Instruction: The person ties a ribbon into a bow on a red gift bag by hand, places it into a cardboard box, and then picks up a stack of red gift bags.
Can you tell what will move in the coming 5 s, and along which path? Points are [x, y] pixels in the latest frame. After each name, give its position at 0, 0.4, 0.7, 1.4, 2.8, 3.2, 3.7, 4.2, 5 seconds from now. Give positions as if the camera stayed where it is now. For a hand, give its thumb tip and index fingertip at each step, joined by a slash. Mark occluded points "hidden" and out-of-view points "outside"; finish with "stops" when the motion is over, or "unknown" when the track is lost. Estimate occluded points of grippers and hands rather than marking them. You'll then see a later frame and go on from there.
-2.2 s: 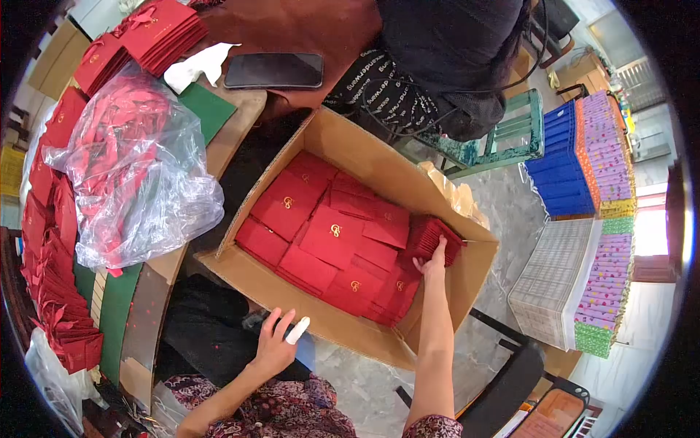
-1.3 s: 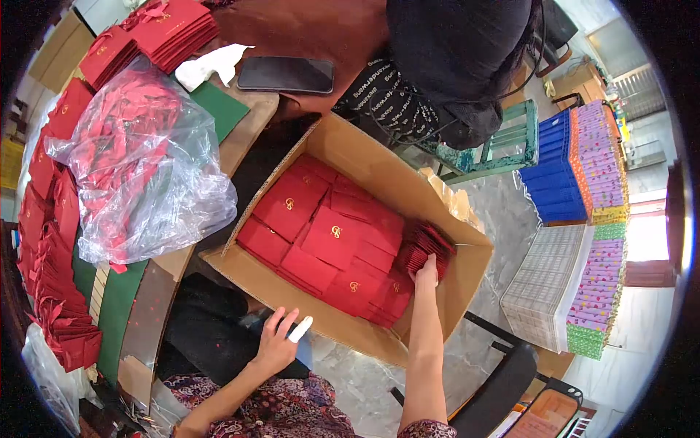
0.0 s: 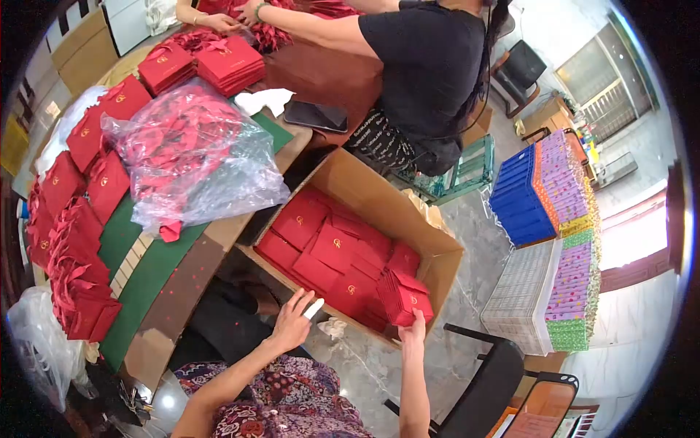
stack of flat red gift bags: [405, 297] [327, 292] [235, 301] [149, 333] [139, 356] [139, 357] [145, 358] [137, 361] [147, 355]
red gift bag with gold logo: hidden hidden hidden hidden [178, 335] [177, 365] [168, 352] [164, 349] [176, 348]
left hand: [309, 324]/[318, 303] [283, 332]/[261, 287] [208, 349]/[193, 314] [136, 370]/[133, 352] [139, 381]/[140, 366] [173, 388]/[155, 370] [163, 373]/[169, 356] [117, 377]/[96, 366] [127, 371]/[125, 366]
right hand: [413, 307]/[414, 302] [349, 309]/[344, 302] [250, 311]/[246, 302] [144, 311]/[143, 304] [165, 306]/[165, 310] [146, 341]/[151, 333] [130, 342]/[138, 323] [130, 340]/[131, 322] [143, 324]/[149, 319]

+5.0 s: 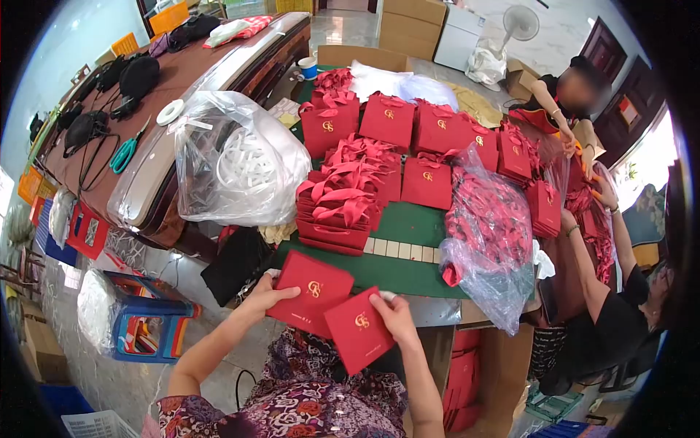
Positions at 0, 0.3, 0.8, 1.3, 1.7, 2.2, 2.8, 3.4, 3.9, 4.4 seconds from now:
stack of flat red gift bags: [311, 292] [319, 278] [316, 267] [316, 283] stops
red gift bag with gold logo: [362, 330] [336, 334] [363, 333] [394, 309] [387, 306] [387, 306] [387, 306] [387, 306] [387, 306] [402, 297]
red ribbon: hidden hidden hidden hidden hidden hidden hidden hidden [479, 272] [477, 295]
left hand: [302, 292]/[290, 277] [304, 281]/[291, 267] [295, 269]/[281, 252] [296, 308]/[276, 283] [361, 358]/[373, 347] [433, 313]/[438, 285] [465, 232]/[464, 233] [460, 246]/[450, 231] [413, 343]/[427, 310] [404, 333]/[420, 306]
right hand: [372, 296]/[370, 293] [347, 301]/[344, 296] [390, 317]/[385, 309] [423, 297]/[424, 288] [444, 296]/[451, 286] [464, 263]/[478, 253] [473, 258]/[486, 243] [489, 285]/[495, 274] [477, 284]/[480, 280] [476, 313]/[478, 311]

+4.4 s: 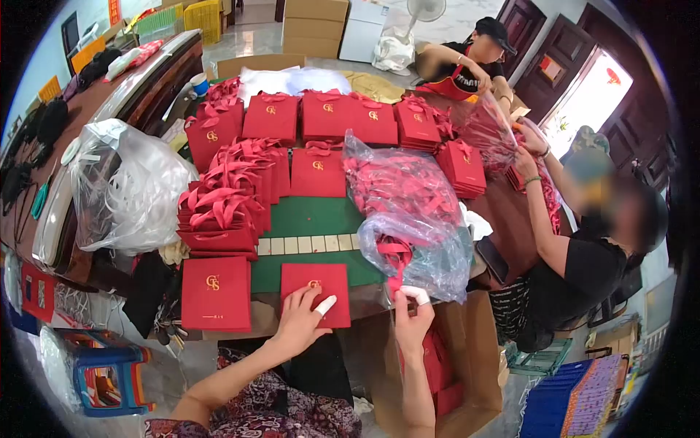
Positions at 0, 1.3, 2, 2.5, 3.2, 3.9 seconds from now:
red gift bag with gold logo: [315, 295] [322, 297] [329, 309] [327, 311] [320, 322] [318, 308]
red ribbon: [395, 274] [352, 310] [348, 297] [346, 304] [338, 319] [336, 294]
left hand: [326, 332]/[333, 299] [324, 285]/[318, 260] [325, 296]/[331, 283] [324, 297]/[327, 285] [328, 312]/[335, 306] [328, 291]/[324, 283]
right hand: [400, 293]/[401, 291] [346, 286]/[348, 280] [339, 290]/[345, 288] [338, 297]/[342, 290] [341, 302]/[345, 300] [376, 320]/[369, 319]

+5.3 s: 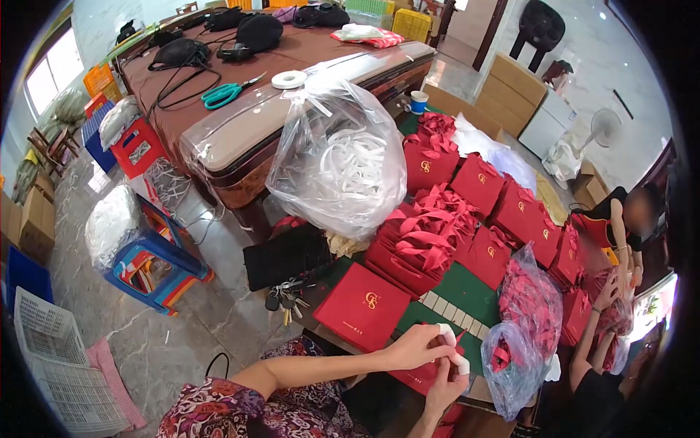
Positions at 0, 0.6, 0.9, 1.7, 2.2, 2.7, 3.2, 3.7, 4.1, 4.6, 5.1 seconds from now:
red gift bag with gold logo: [421, 365] [431, 359] [427, 365] [436, 375] [440, 377] [444, 378] [431, 382] stops
red ribbon: [455, 344] [456, 344] [457, 348] [467, 369] [470, 377] [471, 381] [444, 390] [442, 393] [440, 384] stops
left hand: [453, 348]/[451, 342] [418, 347]/[435, 322] [420, 349]/[430, 331] [435, 347]/[434, 346] [441, 359]/[441, 355] [438, 362]/[442, 358] [431, 371]/[440, 367] [438, 371]/[448, 367] [439, 359]/[445, 352] [453, 351]/[449, 345] [456, 358]/[455, 354]
right hand: [444, 357]/[448, 351] [447, 355]/[452, 349] [443, 359]/[449, 355] [438, 363]/[443, 360] [440, 368]/[445, 364] [438, 369]/[445, 367] [451, 365]/[448, 366] [442, 365]/[440, 365] [478, 351]/[477, 354] [466, 356]/[469, 353] [467, 354]/[464, 352]

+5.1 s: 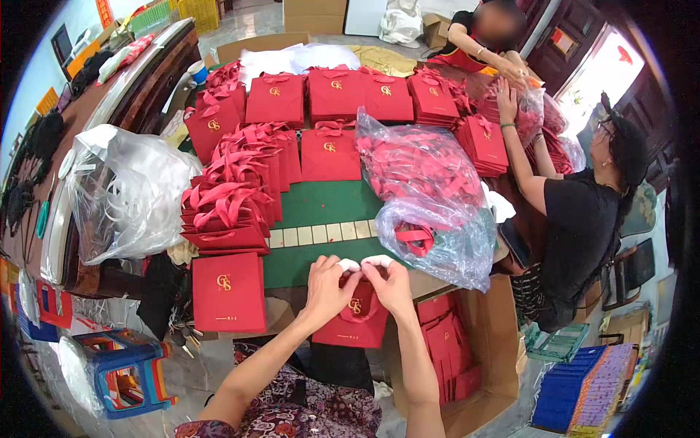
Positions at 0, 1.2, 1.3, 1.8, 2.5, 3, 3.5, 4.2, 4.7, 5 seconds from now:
red gift bag with gold logo: [351, 313] [319, 283] [323, 289] [324, 279] [324, 278] [326, 279] [339, 293] [344, 303] stops
red ribbon: [359, 312] [334, 235] [336, 240] [314, 231] stops
red ribbon: hidden [418, 243] [416, 242] [412, 247] [379, 287] [389, 279] stops
left hand: [356, 275]/[352, 272] [328, 312]/[337, 298] [337, 321]/[349, 307] [356, 322]/[353, 294] [362, 294]/[362, 283] [335, 268]/[332, 250] [337, 278]/[335, 258] [337, 284]/[343, 275] stops
right hand: [365, 265]/[363, 263] [420, 260]/[425, 250] [419, 254]/[425, 246] [410, 270]/[418, 265] [372, 309]/[375, 301] [364, 278]/[368, 271] [354, 270]/[357, 266] [357, 284]/[362, 281] [356, 287]/[360, 285] [350, 282]/[355, 279]

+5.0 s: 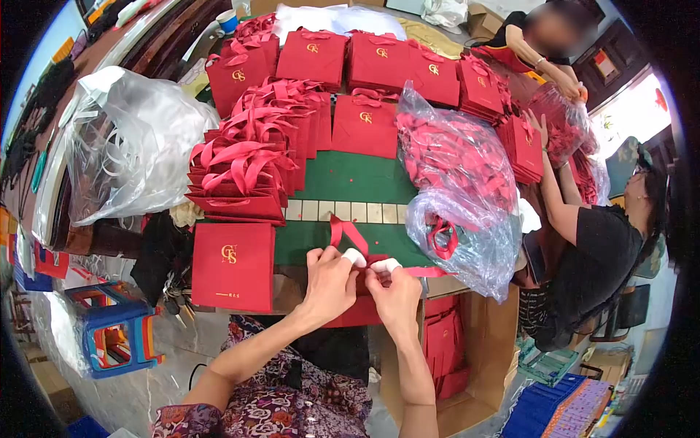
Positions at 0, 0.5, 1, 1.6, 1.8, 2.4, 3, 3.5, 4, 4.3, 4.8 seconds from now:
red gift bag with gold logo: [360, 292] [351, 299] [341, 298] [346, 293] [347, 288] [339, 286] [338, 277] [338, 277] [337, 284] [340, 289] [347, 292]
red ribbon: [413, 272] [409, 271] [384, 299] [386, 268] [392, 267] [385, 267] [356, 289] [356, 269] [359, 251] [374, 268] [375, 264]
left hand: [355, 274]/[361, 264] [359, 274]/[358, 263] [362, 286]/[364, 279] [356, 271]/[353, 261] [354, 264]/[351, 251] [343, 318]/[346, 309] [348, 320]/[353, 322] [335, 308]/[341, 311] [314, 276]/[308, 242] [318, 279]/[318, 256] [324, 278]/[330, 269]
right hand: [370, 272]/[376, 269] [378, 269]/[380, 262] [373, 273]/[380, 270] [406, 257]/[407, 251] [413, 274]/[418, 267] [415, 287]/[421, 286] [348, 288]/[352, 287] [341, 319]/[335, 311] [337, 271]/[337, 260] [339, 271]/[338, 263] [340, 278]/[346, 273]

